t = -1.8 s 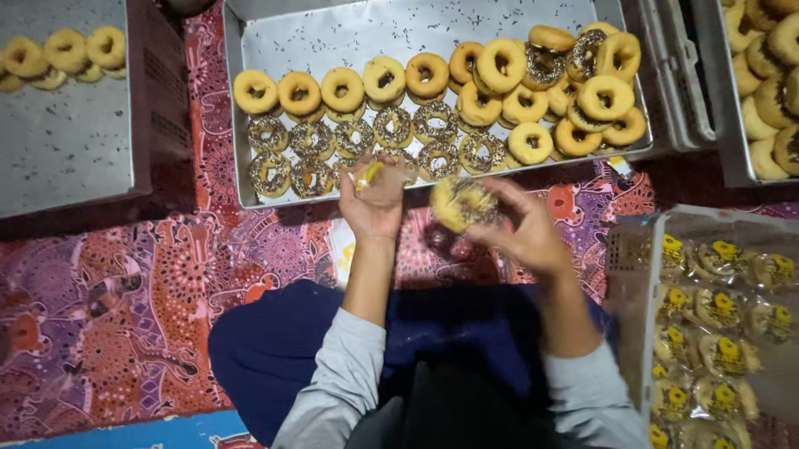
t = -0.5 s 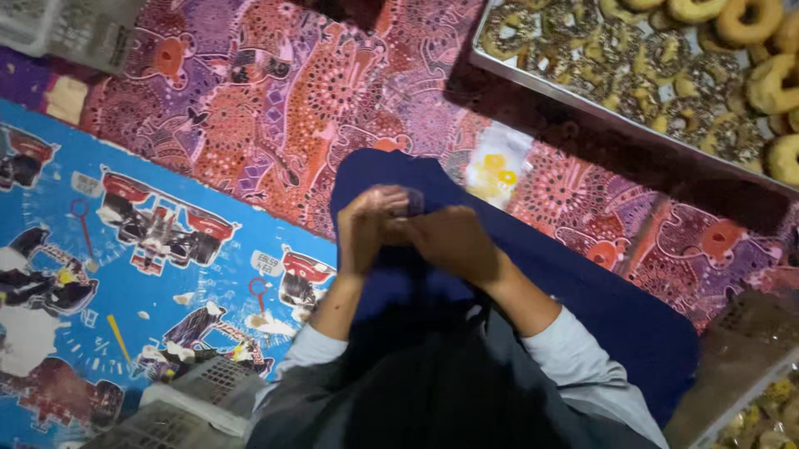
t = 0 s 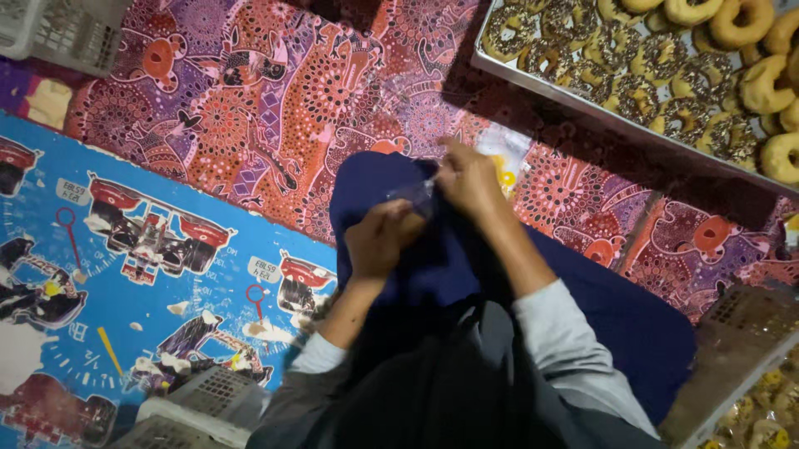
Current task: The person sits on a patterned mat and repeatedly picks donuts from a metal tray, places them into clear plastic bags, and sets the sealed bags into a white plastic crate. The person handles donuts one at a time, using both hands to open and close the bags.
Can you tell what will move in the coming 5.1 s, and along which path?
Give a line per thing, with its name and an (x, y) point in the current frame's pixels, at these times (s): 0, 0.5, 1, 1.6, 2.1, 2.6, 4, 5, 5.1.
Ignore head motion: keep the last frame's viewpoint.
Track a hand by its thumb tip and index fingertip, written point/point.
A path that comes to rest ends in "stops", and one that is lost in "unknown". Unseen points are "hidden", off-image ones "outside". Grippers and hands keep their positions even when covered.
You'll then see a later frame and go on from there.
chocolate sprinkle donut: (399, 227) (367, 229) hidden hidden (329, 278) (327, 281) (393, 254) (541, 201) (565, 202)
clear plastic bag with yellow logo: (407, 210) (376, 214) (334, 268) (325, 253) (322, 277) (323, 285) (393, 243) (540, 201) (561, 202)
left hand: (394, 213)/(399, 207) (361, 213)/(348, 197) (339, 262)/(341, 265) (304, 252)/(327, 270) (308, 261)/(305, 267) (303, 292)/(291, 298) (375, 225)/(381, 227) (503, 171)/(503, 160) (507, 165)/(514, 152)
right hand: (437, 179)/(437, 154) (403, 217)/(397, 208) (416, 233)/(411, 226) (442, 271)/(432, 258) (448, 233)/(441, 216) (521, 327)/(519, 340) (424, 230)/(416, 231) (556, 191)/(549, 188) (589, 197)/(580, 197)

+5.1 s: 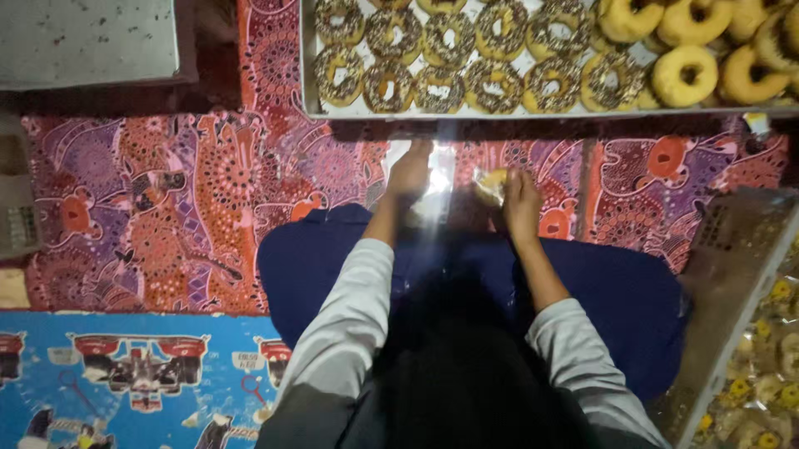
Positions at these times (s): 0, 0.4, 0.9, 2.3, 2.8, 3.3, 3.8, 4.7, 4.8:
chocolate sprinkle donut: hidden outside outside outside (580, 87) (427, 171) (304, 308) (323, 289) (307, 274)
clear plastic bag with yellow logo: (423, 181) (420, 183) (447, 183) (527, 25) (497, 46) (423, 171) (308, 291) (321, 276) (307, 270)
left hand: (425, 170)/(427, 155) (421, 185)/(427, 175) (437, 181)/(442, 174) outside (437, 27)/outside (462, 259)/(432, 199) (279, 281)/(287, 270) (284, 272)/(297, 263) (275, 278)/(283, 272)
right hand: (511, 177)/(506, 179) (444, 169)/(450, 156) (475, 185)/(470, 171) outside (549, 117)/(606, 47) (445, 205)/(454, 141) (296, 313)/(294, 307) (326, 259)/(319, 257) (315, 258)/(309, 256)

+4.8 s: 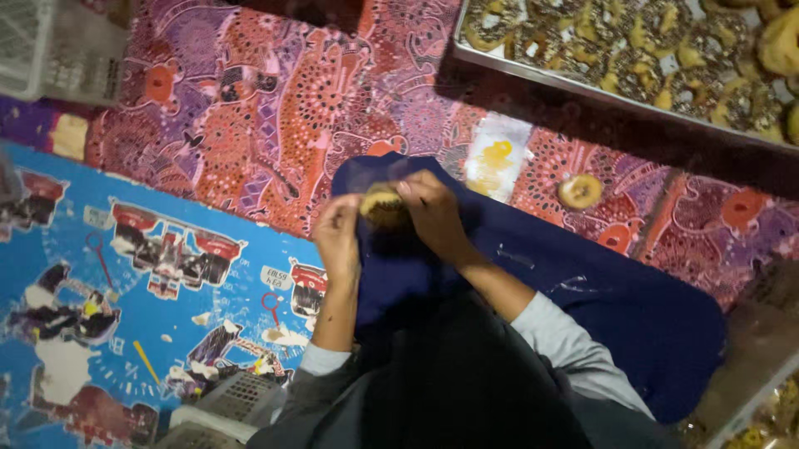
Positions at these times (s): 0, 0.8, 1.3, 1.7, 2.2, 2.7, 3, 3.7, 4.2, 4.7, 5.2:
chocolate sprinkle donut: (385, 206) (585, 189) (588, 196) stops
chocolate sprinkle donut: outside outside outside outside outside outside outside outside outside (780, 27) (654, 83)
clear plastic bag with yellow logo: (385, 202) (579, 189) (587, 196) stops
clear plastic bag with yellow logo: (498, 157) (498, 157) (498, 157) (498, 157) (506, 164) (505, 163) (516, 170) (570, 143) (633, 119) (595, 33) (647, 51)
left hand: (355, 201)/(361, 198) (494, 142)/(497, 126) (492, 146)/(493, 142) (494, 148)/(499, 137) (495, 143)/(501, 138) (511, 146)/(506, 146) (507, 152)/(507, 147) (562, 130)/(562, 117) (622, 71)/(611, 40) (565, 3)/(590, 3) (613, 58)/(648, 47)
right hand: (405, 189)/(396, 187) (599, 186)/(619, 178) (549, 150)/(566, 130) (543, 147)/(554, 133) (540, 148)/(545, 139) (531, 153)/(537, 133) (536, 158)/(528, 152) (651, 163)/(672, 144) (634, 141)/(621, 130) (742, 54)/outside (627, 96)/(684, 52)

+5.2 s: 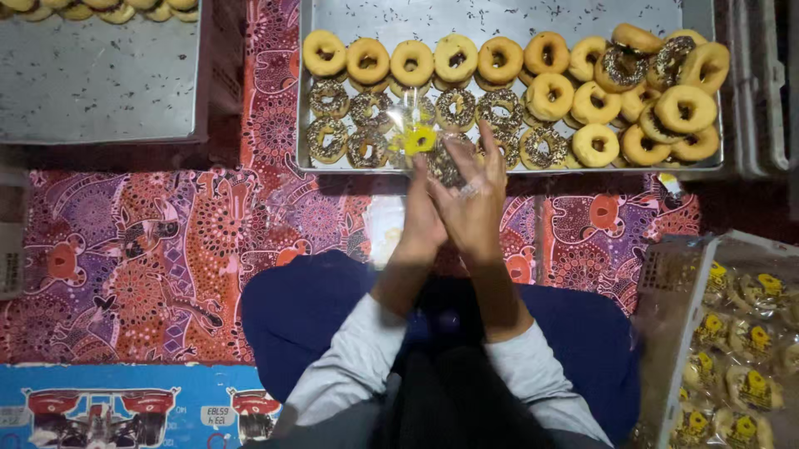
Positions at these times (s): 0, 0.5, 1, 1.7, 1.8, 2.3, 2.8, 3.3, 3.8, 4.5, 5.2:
chocolate sprinkle donut: (447, 162) (316, 302) (316, 331) (316, 358) (313, 360) (312, 305) (367, 274) (511, 252) stops
clear plastic bag with yellow logo: (427, 145) (329, 286) (303, 324) (320, 340) (314, 345) (317, 303) (376, 277) (511, 254) stops
clear plastic bag with yellow logo: (388, 228) (388, 228) (388, 228) (388, 228) (388, 228) (388, 228) (388, 228) (388, 228) (407, 225) (394, 226) (423, 240)
left hand: (412, 152)/(444, 133) (298, 301)/(304, 291) (290, 319)/(291, 311) (267, 333)/(282, 322) (273, 335)/(280, 328) (275, 323)/(281, 336) (364, 286)/(355, 254) (389, 229)/(392, 222) (389, 209)/(387, 191) (417, 211)/(412, 199) (425, 221)/(424, 218)
right hand: (425, 180)/(448, 141) (330, 292)/(325, 270) (280, 325)/(259, 309) (318, 317)/(314, 316) (309, 318)/(311, 319) (334, 297)/(339, 298) (418, 258)/(411, 260) (518, 230)/(531, 217) (422, 220)/(423, 208) (485, 221)/(485, 216) (448, 220)/(440, 216)

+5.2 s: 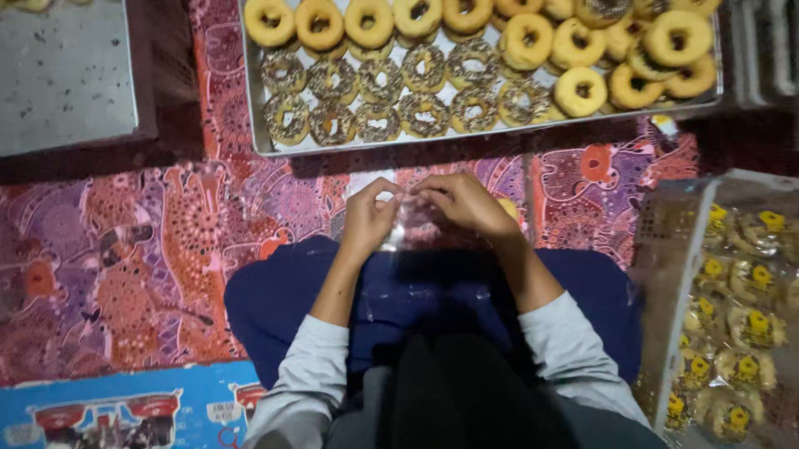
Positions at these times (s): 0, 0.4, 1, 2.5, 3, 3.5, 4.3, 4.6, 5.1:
chocolate sprinkle donut: (677, 39) (677, 39) (677, 39) (379, 197) (274, 322) (263, 311) (266, 312) (260, 335) (457, 215)
clear plastic bag with yellow logo: (402, 218) (432, 193) (495, 137) (380, 191) (287, 298) (282, 288) (264, 301) (266, 330) (455, 215)
left hand: (401, 199)/(400, 195) (412, 180)/(411, 172) (468, 164)/(466, 119) (417, 257)/(400, 211) (257, 300)/(265, 291) (252, 304)/(258, 293) (247, 310)/(251, 307) (235, 359)/(244, 364) (372, 213)/(367, 203)
right hand: (424, 196)/(416, 191) (485, 189)/(490, 165) (483, 166)/(494, 129) (403, 219)/(399, 172) (283, 320)/(278, 316) (282, 257)/(269, 237) (252, 297)/(250, 299) (264, 323)/(282, 320) (462, 205)/(467, 191)

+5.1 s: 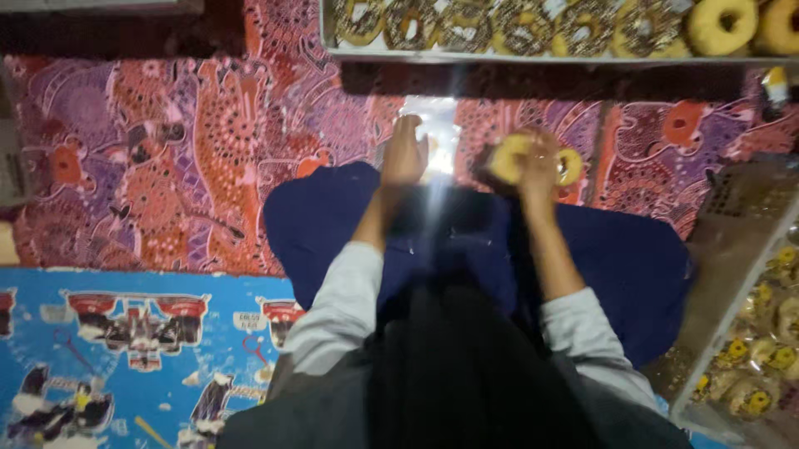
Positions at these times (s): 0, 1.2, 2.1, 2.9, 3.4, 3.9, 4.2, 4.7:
chocolate sprinkle donut: (513, 158) (564, 180) stops
chocolate sprinkle donut: outside outside outside (453, 145) (314, 283) (300, 278) (319, 258) (261, 236)
clear plastic bag with yellow logo: (511, 158) (561, 180) stops
clear plastic bag with yellow logo: (432, 137) (438, 136) (525, 40) (444, 133) (320, 252) (312, 252) (306, 237) (265, 230)
left hand: (423, 142)/(421, 129) (419, 118)/(414, 99) (463, 9)/(515, 17) (473, 196)/(455, 147) (299, 244)/(311, 237) (277, 261)/(281, 239) (283, 256)/(263, 242) (253, 266)/(261, 270)
right hand: (523, 148)/(530, 133) (456, 139)/(465, 105) outside (463, 153)/(467, 94) (331, 265)/(328, 256) (348, 185)/(347, 176) (342, 244)/(333, 228) (311, 222)/(309, 217)

